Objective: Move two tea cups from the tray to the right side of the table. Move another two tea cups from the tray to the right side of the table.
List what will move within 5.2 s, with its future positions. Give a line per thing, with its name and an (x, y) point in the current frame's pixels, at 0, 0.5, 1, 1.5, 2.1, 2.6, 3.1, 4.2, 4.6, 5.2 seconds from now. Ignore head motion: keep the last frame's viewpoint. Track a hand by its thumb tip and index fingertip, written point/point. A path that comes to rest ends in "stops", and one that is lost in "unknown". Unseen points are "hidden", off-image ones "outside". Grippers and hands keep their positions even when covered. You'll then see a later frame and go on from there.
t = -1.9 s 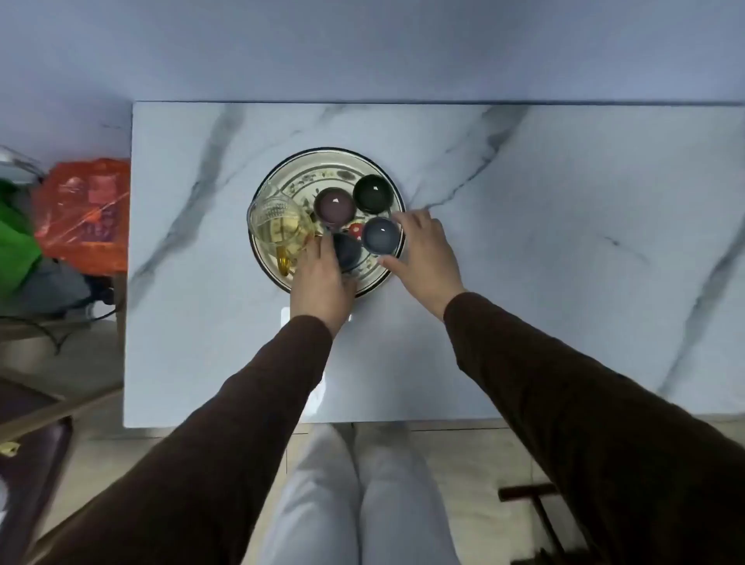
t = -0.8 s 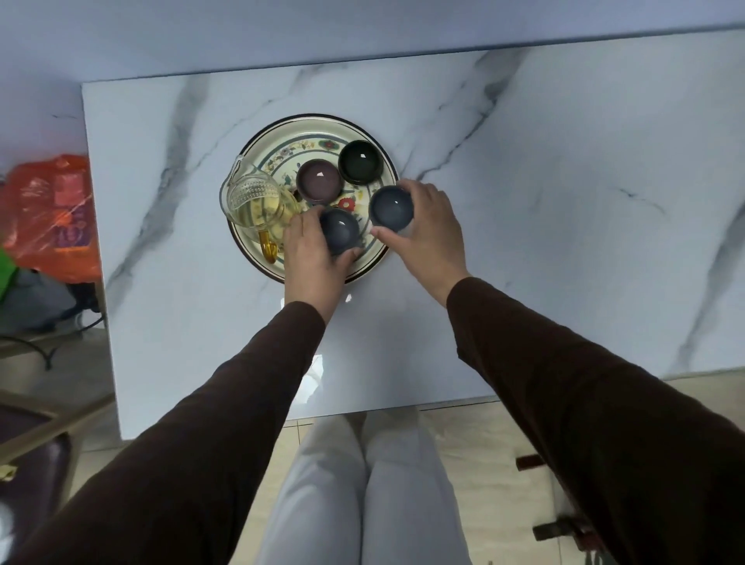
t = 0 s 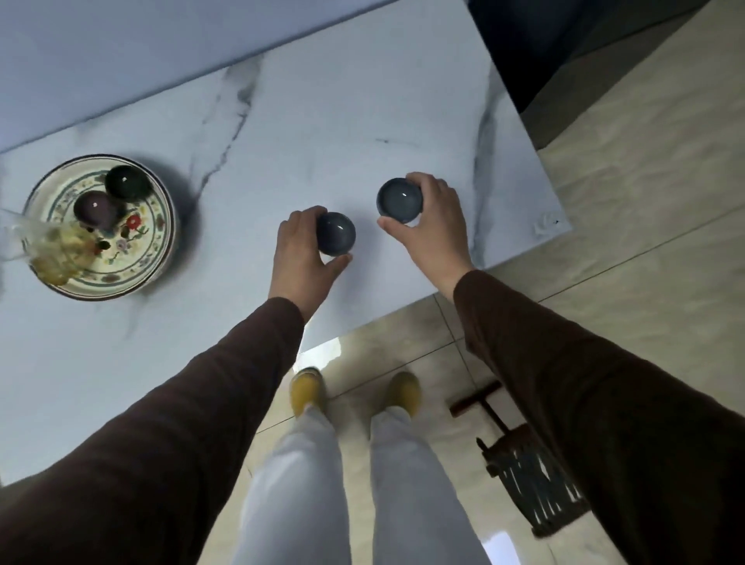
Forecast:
dark blue-gray tea cup: (334, 233) (385, 187) (414, 146) (403, 121) (397, 121) stops
blue-gray tea cup: (399, 200) (455, 143) (478, 104) (447, 102) (435, 98) stops
left hand: (347, 256)/(326, 217) (398, 208)/(378, 173) (427, 163)/(408, 131) (413, 137)/(397, 112) (405, 135)/(390, 109) (390, 149)/(365, 115) (283, 237)/(259, 201) (132, 243)/(75, 210) (123, 211)/(55, 198) (122, 213)/(73, 195)
right hand: (381, 218)/(408, 182) (435, 157)/(462, 124) (465, 119)/(482, 88) (439, 116)/(449, 87) (428, 112)/(438, 82) (442, 105)/(445, 73) (326, 198)/(324, 171) (140, 212)/(142, 175) (130, 205)/(126, 160) (123, 205)/(124, 163)

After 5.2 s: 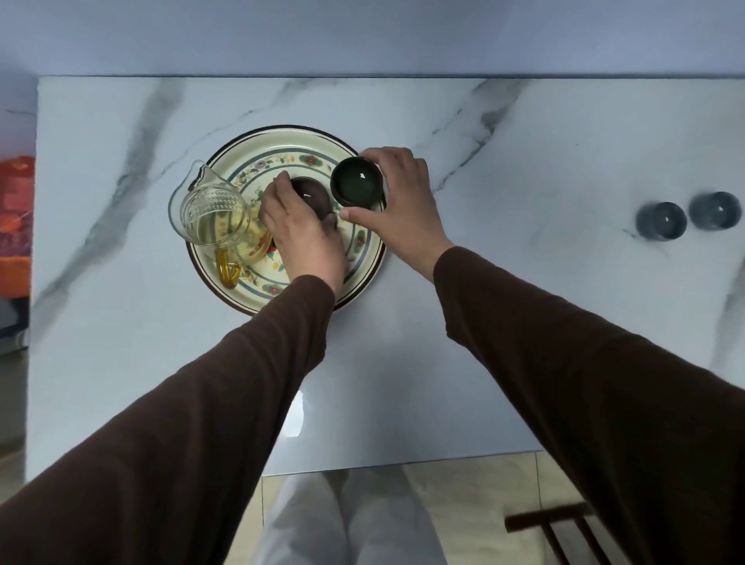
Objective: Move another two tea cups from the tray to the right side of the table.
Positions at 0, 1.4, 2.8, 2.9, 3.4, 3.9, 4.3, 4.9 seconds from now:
mauve tea cup: (307, 199) (671, 306) (669, 273) stops
dark green tea cup: (356, 183) outside (729, 265) stops
left hand: (327, 217)/(281, 175) (687, 337)/(681, 279) (690, 293)/(673, 253) (691, 292)/(673, 252) (702, 299)/(674, 248) (687, 346)/(670, 308) (567, 417)/(547, 377) (355, 450)/(327, 395)
right hand: (343, 213)/(363, 161) outside (723, 283)/(741, 250) (722, 283)/(740, 249) (724, 291)/outside outside (652, 396)/(646, 353) (462, 402)/(462, 346)

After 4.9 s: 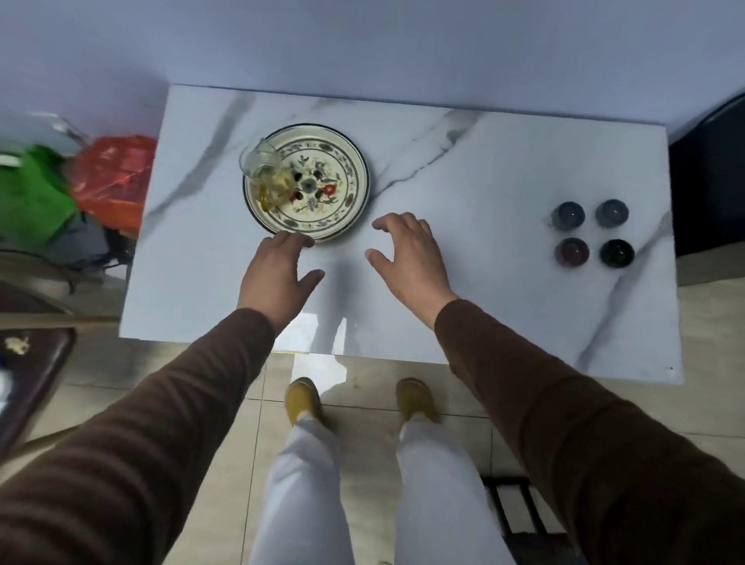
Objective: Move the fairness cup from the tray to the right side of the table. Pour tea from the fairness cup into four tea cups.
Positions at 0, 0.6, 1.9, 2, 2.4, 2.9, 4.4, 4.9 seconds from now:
glass fairness cup with yellow handle: (268, 177) (268, 177) (393, 213) (433, 231) (573, 297) (675, 279) (644, 206) (636, 203)
left hand: (318, 273)/(309, 246) (236, 223)/(231, 201) (334, 228)/(341, 200) (369, 247)/(376, 216) (510, 308)/(516, 272) (613, 293)/(616, 260) (587, 228)/(580, 199) (573, 229)/(568, 199)
right hand: (372, 251)/(379, 229) (280, 211)/(290, 207) (405, 242)/(393, 254) (448, 262)/(434, 274) (616, 337)/(593, 351) (725, 313)/(694, 321) (699, 201)/(695, 214) (680, 200)/(675, 216)

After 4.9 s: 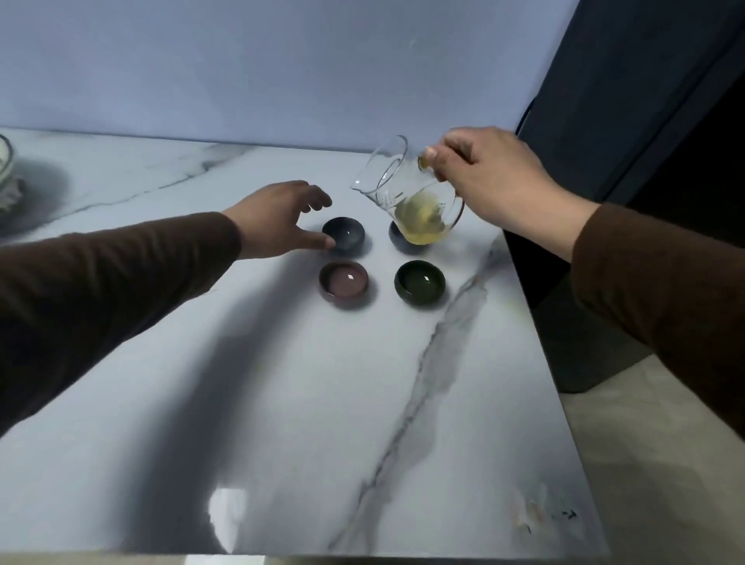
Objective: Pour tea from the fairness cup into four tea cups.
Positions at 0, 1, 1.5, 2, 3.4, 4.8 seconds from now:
glass fairness cup with yellow handle: (410, 193) (401, 202) (403, 193) (393, 186) (395, 184) (397, 250)
left hand: (334, 244)/(327, 207) (342, 247)/(336, 220) (342, 249)/(335, 221) (344, 249)/(336, 220) (344, 249)/(336, 220) (346, 301)/(339, 265)
right hand: (431, 146)/(443, 181) (395, 150)/(420, 176) (382, 142)/(400, 162) (362, 137)/(389, 154) (372, 131)/(395, 156) (374, 204)/(411, 221)

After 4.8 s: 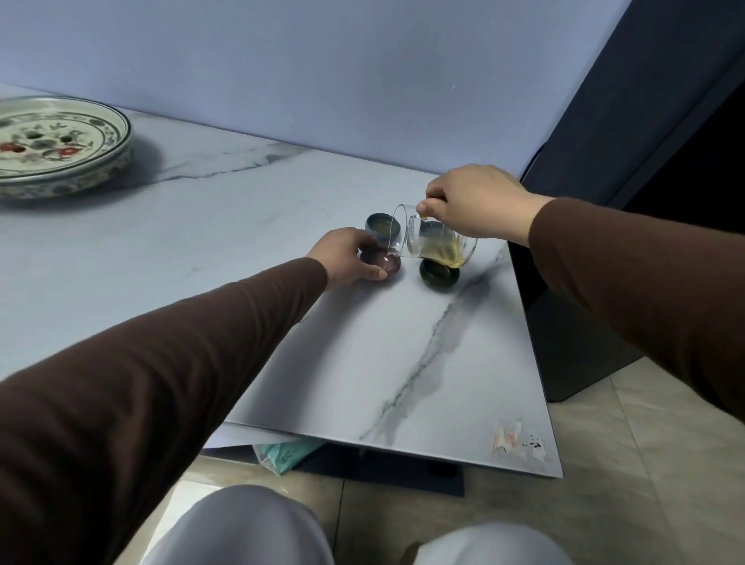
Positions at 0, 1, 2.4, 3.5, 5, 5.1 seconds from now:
glass fairness cup with yellow handle: (433, 235) (433, 217) (473, 209) (490, 200) (483, 187) (483, 187)
left hand: (383, 275)/(379, 248) (384, 274)/(380, 249) (399, 247)/(389, 216) (436, 242)/(432, 225) stops
right hand: (420, 201)/(447, 215) (405, 182)/(425, 188) (495, 165)/(502, 198) (475, 171)/(495, 182) (463, 153)/(486, 160) (465, 153)/(487, 161)

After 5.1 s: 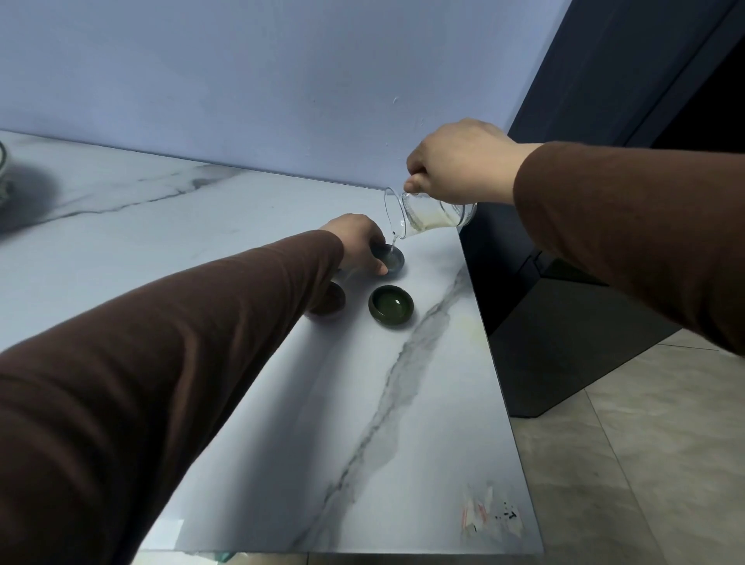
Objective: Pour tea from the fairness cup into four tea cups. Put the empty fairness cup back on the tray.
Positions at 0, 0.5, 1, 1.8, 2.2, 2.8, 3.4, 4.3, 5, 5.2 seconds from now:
glass fairness cup with yellow handle: (430, 211) (453, 243) (452, 272) (420, 276) (417, 273) (412, 272) (424, 278) (377, 218) (278, 153) (216, 108)
left hand: (385, 270)/(381, 252) (386, 262)/(381, 222) (391, 318)/(385, 278) (393, 319)/(381, 292) (392, 320)/(385, 291) (392, 320)/(385, 293) (392, 319)/(380, 292) (320, 268)/(317, 246) (224, 211)/(227, 201) (135, 168)/(148, 163)
right hand: (405, 174)/(431, 182) (464, 200)/(471, 227) (446, 238)/(461, 257) (401, 250)/(431, 254) (397, 247)/(431, 247) (393, 246)/(422, 245) (408, 252)/(443, 257) (421, 187)/(414, 225) (323, 145)/(319, 169) (277, 112)/(264, 130)

